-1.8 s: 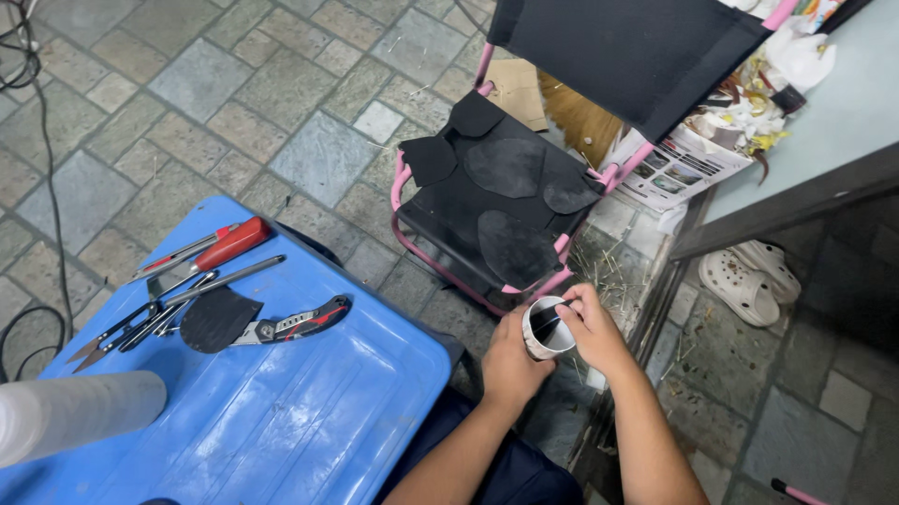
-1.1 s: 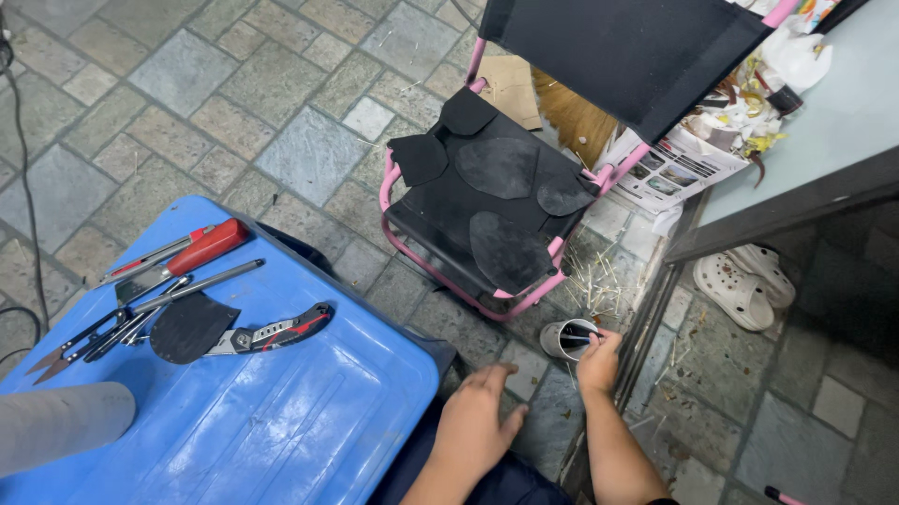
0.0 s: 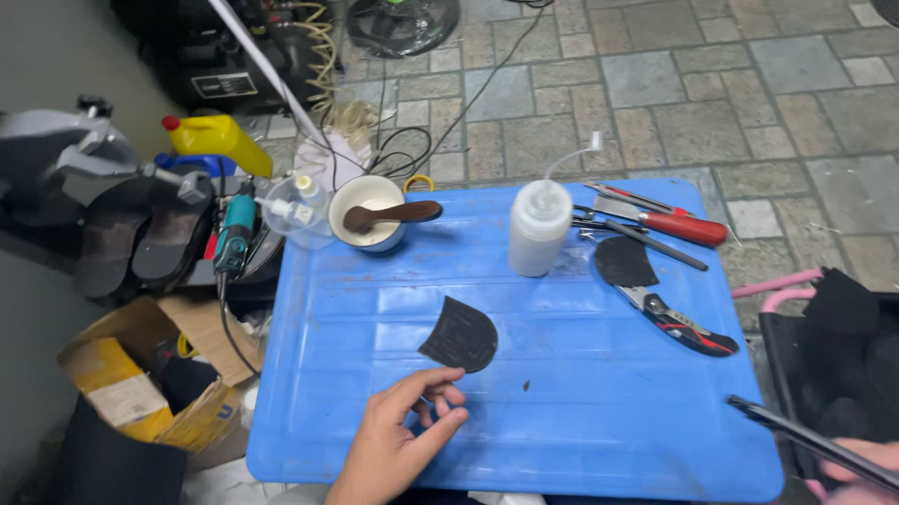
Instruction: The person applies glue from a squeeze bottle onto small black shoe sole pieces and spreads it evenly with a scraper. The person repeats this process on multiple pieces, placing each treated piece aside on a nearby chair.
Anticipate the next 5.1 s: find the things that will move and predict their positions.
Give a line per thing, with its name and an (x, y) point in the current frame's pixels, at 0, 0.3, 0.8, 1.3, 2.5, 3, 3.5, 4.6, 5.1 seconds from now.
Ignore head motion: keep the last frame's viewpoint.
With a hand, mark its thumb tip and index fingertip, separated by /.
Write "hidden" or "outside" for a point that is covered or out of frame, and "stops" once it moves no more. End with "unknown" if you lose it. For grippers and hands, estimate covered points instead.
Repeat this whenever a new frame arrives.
black brush-like scraper: (815, 442) (530, 357) (449, 319) (477, 328) (413, 378) (404, 392) (415, 396) (406, 381) (424, 374)
left hand: (460, 416)/(460, 374) (349, 385)/(346, 359) (474, 480)/(482, 470) (356, 416)/(346, 415) (355, 390)/(350, 376) (363, 382)/(359, 375) (366, 396)/(367, 387) (367, 384)/(360, 380) (360, 362)/(362, 353)
right hand: (869, 463)/(866, 452) (592, 320)/(580, 322) (492, 272)/(479, 283) (509, 308)/(506, 299) (415, 390)/(406, 363) (403, 400)/(403, 402) (419, 402)/(425, 419) (416, 389)/(410, 404) (431, 382)/(438, 396)

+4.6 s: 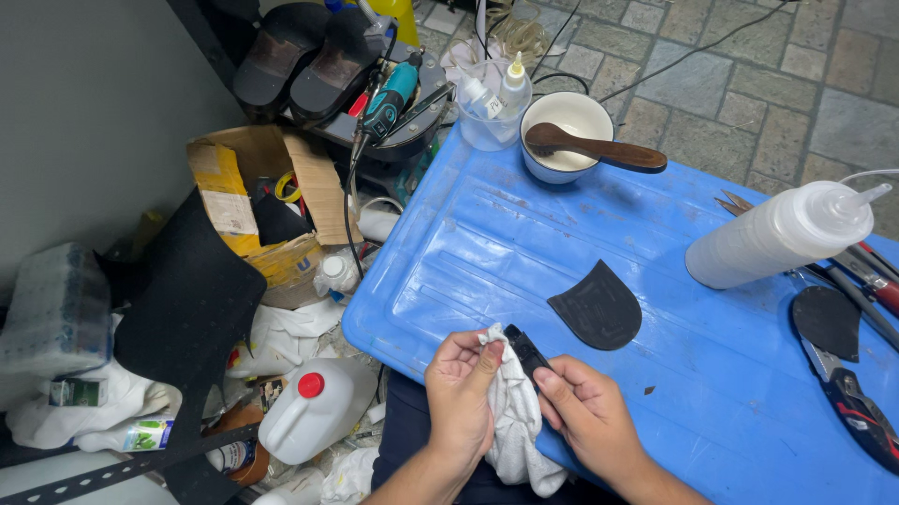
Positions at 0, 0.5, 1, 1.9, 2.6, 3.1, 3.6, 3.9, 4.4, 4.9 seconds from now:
black brush-like scraper: (534, 361) (552, 363) (560, 366) (572, 387) (577, 383) (707, 326) (821, 330) (762, 348) (732, 319) (803, 313)
white cloth rag: (515, 417) (510, 407) (530, 424) (513, 406) (524, 426) (560, 467) stops
translucent glue squeeze bottle: (775, 236) (775, 236) (775, 236) (775, 236) (775, 236) (775, 236) (775, 236) (775, 236) (787, 239) (813, 252)
black rubber heel piece: (597, 307) (597, 307) (597, 307) (597, 307) (597, 307) (597, 307) (597, 307) (620, 319) (632, 326) (622, 314)
left hand: (499, 345)/(492, 337) (506, 322)/(506, 314) (527, 350)/(533, 340) (506, 323)/(508, 316) (517, 391)/(522, 369) (542, 493)/(554, 470) (537, 493)/(550, 459) (608, 349)/(575, 309) (632, 380)/(656, 283) (595, 358)/(624, 281)
right hand: (544, 374)/(527, 383) (560, 374)/(555, 390) (556, 370)/(544, 382) (563, 396)/(570, 412) (591, 394)/(592, 412) (724, 345)/(720, 334) (850, 324)/(844, 318) (810, 306)/(766, 306) (824, 275)/(698, 247) (833, 273)/(789, 260)

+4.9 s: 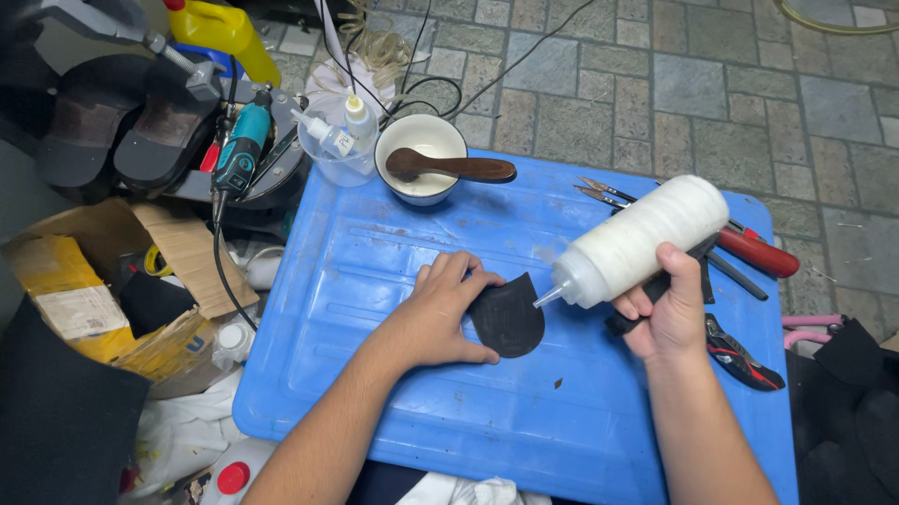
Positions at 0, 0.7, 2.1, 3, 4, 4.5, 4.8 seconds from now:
black brush-like scraper: (655, 286) (651, 285) (637, 310) (654, 298) (611, 313) (616, 290) (629, 288)
translucent glue squeeze bottle: (643, 240) (610, 244) (594, 274) (612, 258) (613, 246) (630, 188) (630, 188)
left hand: (490, 371)/(502, 285) (490, 372)/(501, 285) (475, 356)/(487, 277) (478, 360)/(487, 281) (514, 367)/(500, 281) stops
right hand: (669, 246)/(636, 237) (592, 273)/(609, 251) (578, 298)/(592, 277) (589, 284)/(612, 262) (667, 236)/(617, 231) (656, 241)/(608, 252) (659, 261)/(627, 267)

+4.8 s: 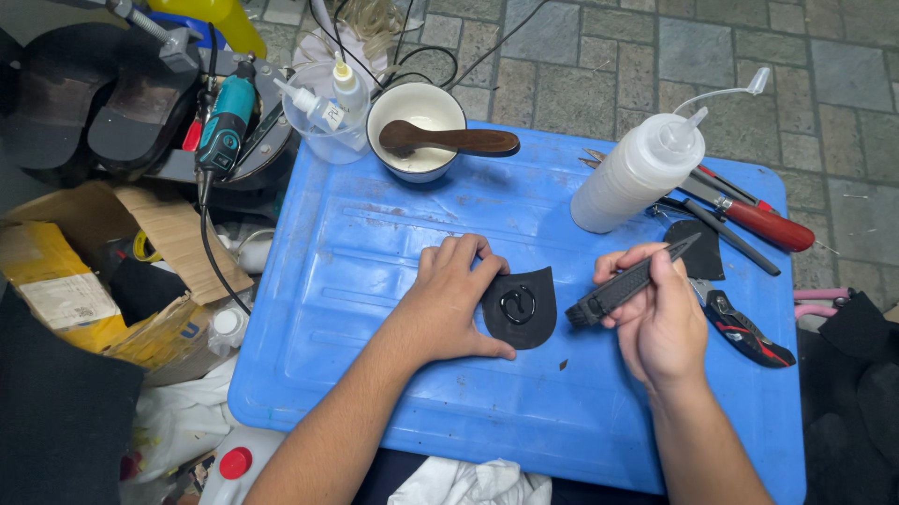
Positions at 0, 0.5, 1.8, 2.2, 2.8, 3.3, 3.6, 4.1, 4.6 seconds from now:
black brush-like scraper: (631, 282) (593, 280) (576, 258) (611, 260) (617, 272) (590, 272) (571, 254) (586, 237) (608, 275)
left hand: (506, 361)/(503, 274) (511, 359)/(493, 265) (508, 352)/(496, 266) (508, 353)/(492, 272) (497, 365)/(489, 268) (488, 348)/(520, 249) (493, 347)/(513, 243) (490, 347)/(509, 240) (488, 352)/(515, 259)
right hand: (665, 255)/(630, 260) (591, 293)/(595, 270) (591, 253)/(595, 250) (605, 263)/(608, 260) (606, 275)/(610, 272) (600, 273)/(602, 268) (579, 254)/(581, 249) (575, 241)/(578, 235) (607, 274)/(609, 268)

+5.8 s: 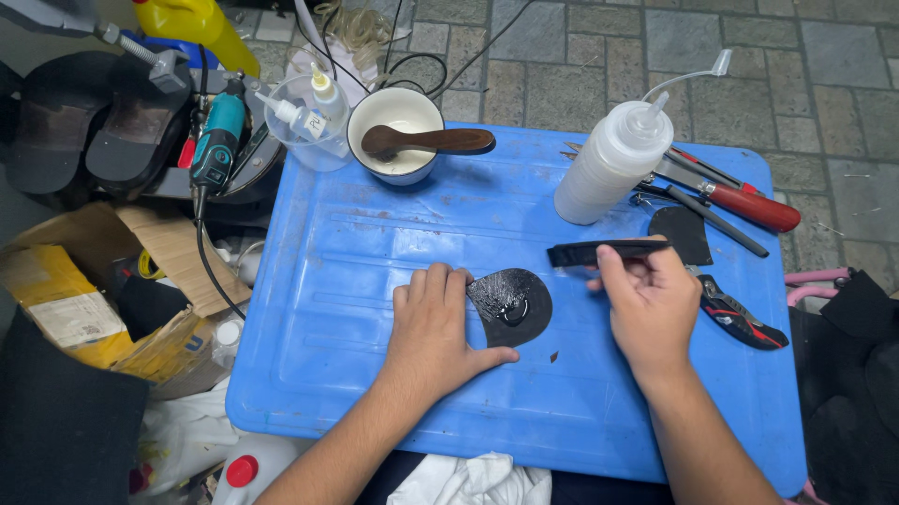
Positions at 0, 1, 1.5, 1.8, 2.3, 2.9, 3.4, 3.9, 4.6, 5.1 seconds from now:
black brush-like scraper: (607, 251) (605, 277) (591, 278) (594, 261) (549, 257) (562, 238) (569, 260) (574, 255) (592, 253) (611, 248)
black rubber heel piece: (510, 306) (517, 311) (517, 311) (513, 310) (497, 281) (499, 279) (497, 281) (497, 292) stops
left hand: (513, 363)/(462, 278) (509, 381)/(474, 284) (500, 352)/(502, 268) (502, 353)/(492, 271) (514, 316)/(459, 257) (513, 314)/(455, 262) (491, 355)/(448, 227) (475, 346)/(486, 252) (495, 345)/(468, 255) (497, 346)/(460, 261)
right hand: (591, 259)/(596, 258) (605, 278)/(606, 271) (595, 278)/(601, 275) (595, 264)/(596, 258) (558, 255)/(559, 249) (567, 237)/(571, 234) (564, 267)/(564, 261) (577, 257)/(580, 252) (581, 259)/(582, 255) (592, 255)/(597, 254)

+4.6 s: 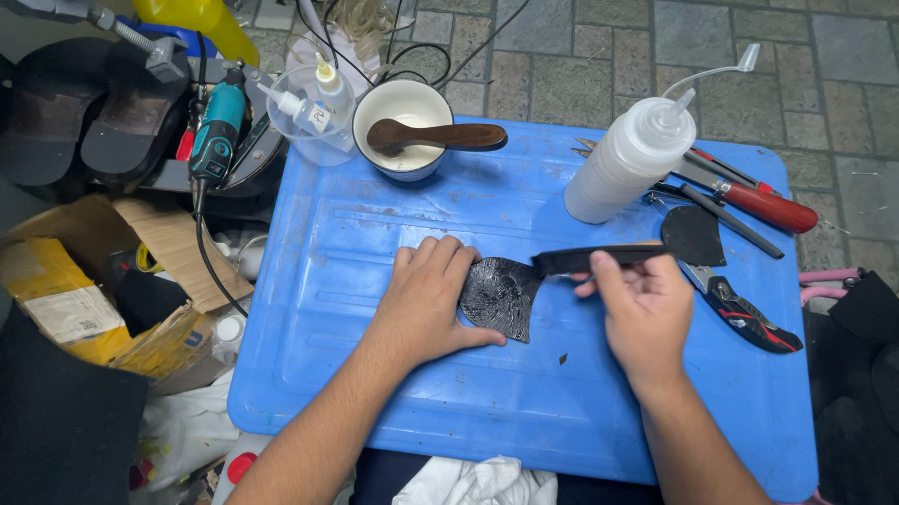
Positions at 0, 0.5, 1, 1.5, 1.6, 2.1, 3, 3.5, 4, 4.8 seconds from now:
black brush-like scraper: (598, 258) (618, 253) (602, 265) (583, 269) (573, 267) (545, 305) (573, 287) (529, 306) (539, 283) (595, 262)
black rubber heel piece: (500, 297) (498, 296) (502, 295) (506, 294) (504, 294) (499, 297) (502, 299) (500, 299) (503, 299) (504, 277)
left hand: (499, 350)/(473, 258) (502, 351)/(464, 265) (527, 346)/(458, 281) (527, 363)/(458, 259) (511, 364)/(463, 259) (492, 349)/(471, 270) (493, 351)/(472, 272) (490, 351)/(472, 270) (491, 353)/(473, 270) (401, 256)/(401, 227)
right hand: (587, 264)/(588, 259) (598, 259)/(604, 259) (600, 266)/(604, 264) (585, 270)/(590, 265) (568, 281)/(574, 269) (564, 324)/(556, 303) (576, 308)/(561, 290) (556, 324)/(538, 308) (531, 308)/(524, 291) (604, 250)/(592, 233)

